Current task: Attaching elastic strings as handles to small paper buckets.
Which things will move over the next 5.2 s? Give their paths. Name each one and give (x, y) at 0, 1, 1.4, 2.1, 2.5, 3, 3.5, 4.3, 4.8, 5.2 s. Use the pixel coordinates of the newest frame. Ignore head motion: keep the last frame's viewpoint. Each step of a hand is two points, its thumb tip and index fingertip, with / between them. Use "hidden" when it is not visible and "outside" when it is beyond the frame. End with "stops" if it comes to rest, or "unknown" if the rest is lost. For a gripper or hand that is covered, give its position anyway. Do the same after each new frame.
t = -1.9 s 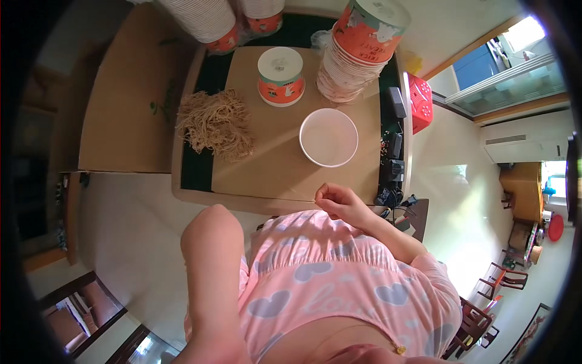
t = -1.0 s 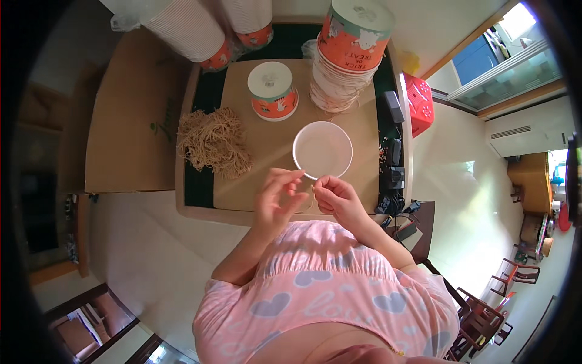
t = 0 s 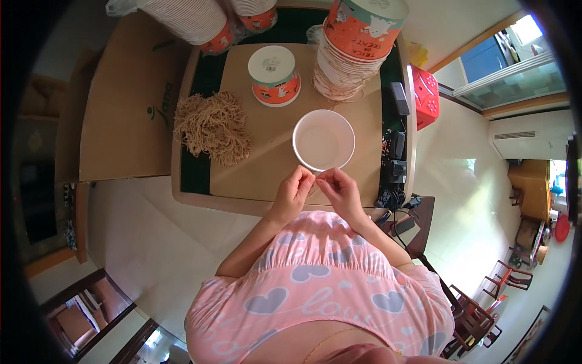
orange paper bucket with white inside: (324, 140) (324, 140) (324, 140) (300, 146) (302, 161) (299, 152) (302, 151) (300, 154) (294, 160) (294, 160)
tan elastic string: (315, 184) (422, 187) (409, 190) (357, 179) (356, 179) (360, 180) (361, 179) (329, 170) (326, 173) (318, 159)
left hand: (312, 177)/(310, 182) (300, 206)/(309, 198) (362, 189)/(372, 179) (298, 163)/(300, 157) (302, 168)/(307, 154) (306, 171)/(312, 153) (310, 172)/(316, 154) (324, 166)/(325, 164) (322, 164)/(321, 166) (318, 164)/(320, 164)
right hand: (319, 182)/(320, 180) (466, 191)/(468, 187) (439, 175)/(441, 172) (314, 158)/(316, 155) (317, 161)/(319, 158) (321, 161)/(325, 159) (323, 162)/(325, 158) (332, 170)/(332, 169) (330, 177)/(329, 172) (320, 162)/(320, 156)

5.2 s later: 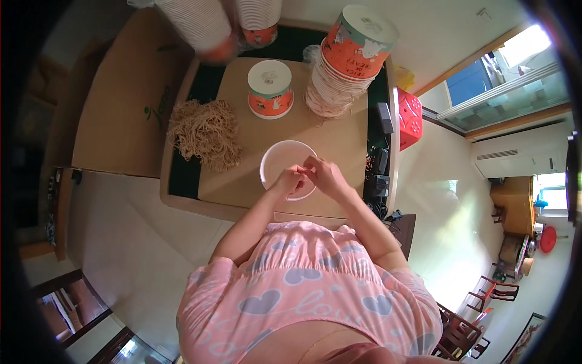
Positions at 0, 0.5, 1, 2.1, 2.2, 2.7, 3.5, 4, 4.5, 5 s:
tan elastic string: (305, 170) (304, 169) (305, 171) (306, 170) (305, 170) (301, 170) (298, 171) (293, 181) (292, 184) (289, 184)
left hand: (304, 176)/(306, 176) (307, 174)/(305, 168) (307, 172)/(309, 173) (307, 176)/(305, 177) (303, 172)/(305, 174) (299, 170)/(302, 171) (297, 173)/(296, 171) (289, 182)/(288, 180) (288, 184)/(286, 183) (287, 185)/(285, 184)
right hand: (307, 172)/(307, 167) (307, 171)/(305, 169) (308, 168)/(308, 166) (308, 169)/(310, 170) (309, 169)/(309, 170) (308, 173)/(305, 169) (305, 175)/(305, 171) (302, 181)/(304, 180) (299, 183)/(299, 179) (297, 185)/(297, 181)

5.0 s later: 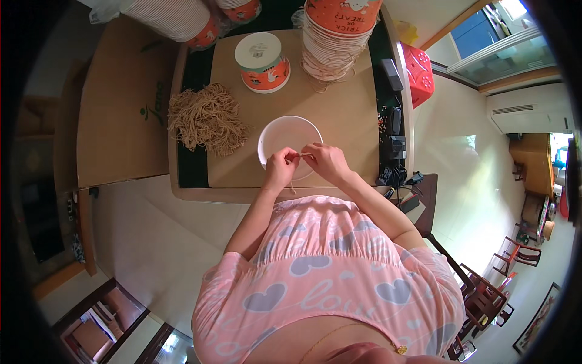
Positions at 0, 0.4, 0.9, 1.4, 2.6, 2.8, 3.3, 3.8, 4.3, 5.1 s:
orange paper bucket with white inside: (290, 146) (290, 146) (290, 146) (290, 146) (290, 146) (290, 146) (292, 146) (289, 152) (288, 148) (333, 140)
tan elastic string: (299, 157) (299, 157) (299, 156) (298, 155) (315, 163) (314, 163) (309, 166) (313, 173) (317, 171) (278, 128)
left hand: (298, 158)/(296, 157) (297, 158)/(295, 157) (298, 158)/(296, 157) (296, 157)/(295, 154) (309, 161)/(310, 164) (308, 162)/(309, 166) (306, 161)/(308, 164) (312, 175)/(312, 177) (309, 173)/(310, 175) (261, 136)/(266, 139)
right hand: (307, 156)/(307, 153) (306, 156)/(306, 155) (305, 157)/(305, 155) (307, 155)/(308, 153) (351, 164)/(351, 149) (359, 159)/(362, 143) (315, 168)/(314, 162) (317, 168)/(318, 165) (315, 169)/(317, 162) (315, 117)/(308, 111)

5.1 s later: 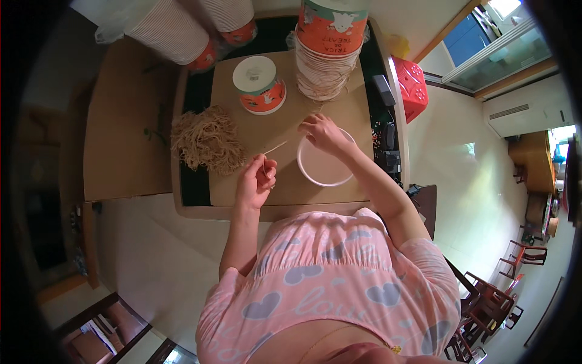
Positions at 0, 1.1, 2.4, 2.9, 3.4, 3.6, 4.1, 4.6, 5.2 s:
orange paper bucket with white inside: (326, 157) (330, 158) (326, 157) (326, 157) (326, 157) (326, 157) (326, 157) (319, 153) (300, 152)
tan elastic string: (274, 148) (317, 192) (336, 186) (342, 182) (340, 182) (338, 177) (338, 177) (346, 177) (323, 160)
left hand: (258, 156)/(263, 159) (317, 197)/(317, 199) (337, 179)/(329, 184) (342, 186)/(349, 176) (338, 184)/(343, 179) (335, 175)/(333, 178) (337, 173)/(332, 181) (339, 179)/(342, 169) (316, 165)/(318, 152)
right hand: (309, 136)/(303, 130) (358, 178)/(358, 175) (340, 189)/(340, 184) (347, 183)/(345, 186) (343, 183)/(342, 184) (339, 183)/(340, 177) (340, 182)/(340, 181) (351, 172)/(351, 171) (326, 160)/(329, 158)

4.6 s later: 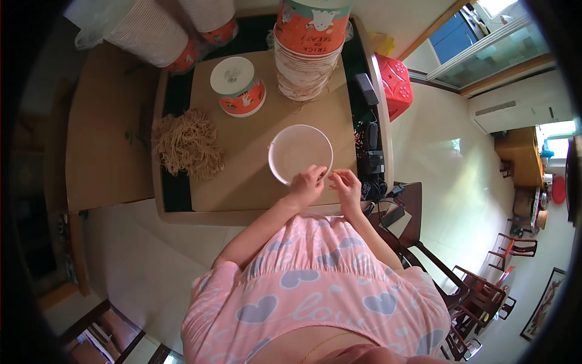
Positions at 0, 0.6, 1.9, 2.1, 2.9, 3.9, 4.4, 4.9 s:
orange paper bucket with white inside: (300, 155) (281, 155) (285, 159) stops
tan elastic string: (329, 178) (305, 162) (305, 174) (305, 167) (310, 162) (302, 156) (302, 157) (306, 159)
left hand: (322, 181)/(324, 170) (297, 168)/(299, 155) (305, 166)/(305, 167) (303, 166)/(305, 168) (314, 164)/(316, 165) (308, 158)/(308, 159) (308, 159)/(308, 159) (311, 167)/(310, 164)
right hand: (334, 174)/(334, 172) (308, 162)/(310, 160) (302, 189)/(301, 180) (308, 166)/(307, 162) (312, 157)/(312, 158) (306, 154)/(307, 152) (308, 155)/(307, 154) (310, 155)/(313, 153)

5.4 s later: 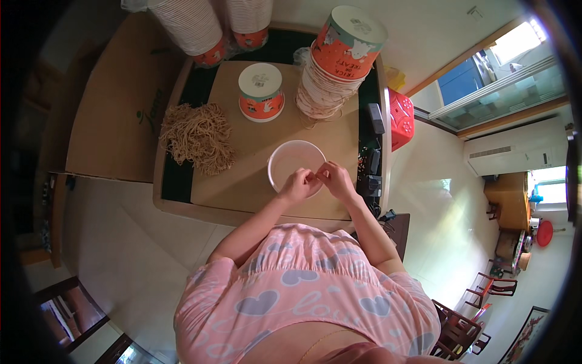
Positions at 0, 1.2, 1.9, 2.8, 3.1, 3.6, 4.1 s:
left hand: (317, 179)/(315, 180) (310, 173)/(312, 172) (305, 176)/(304, 176) stops

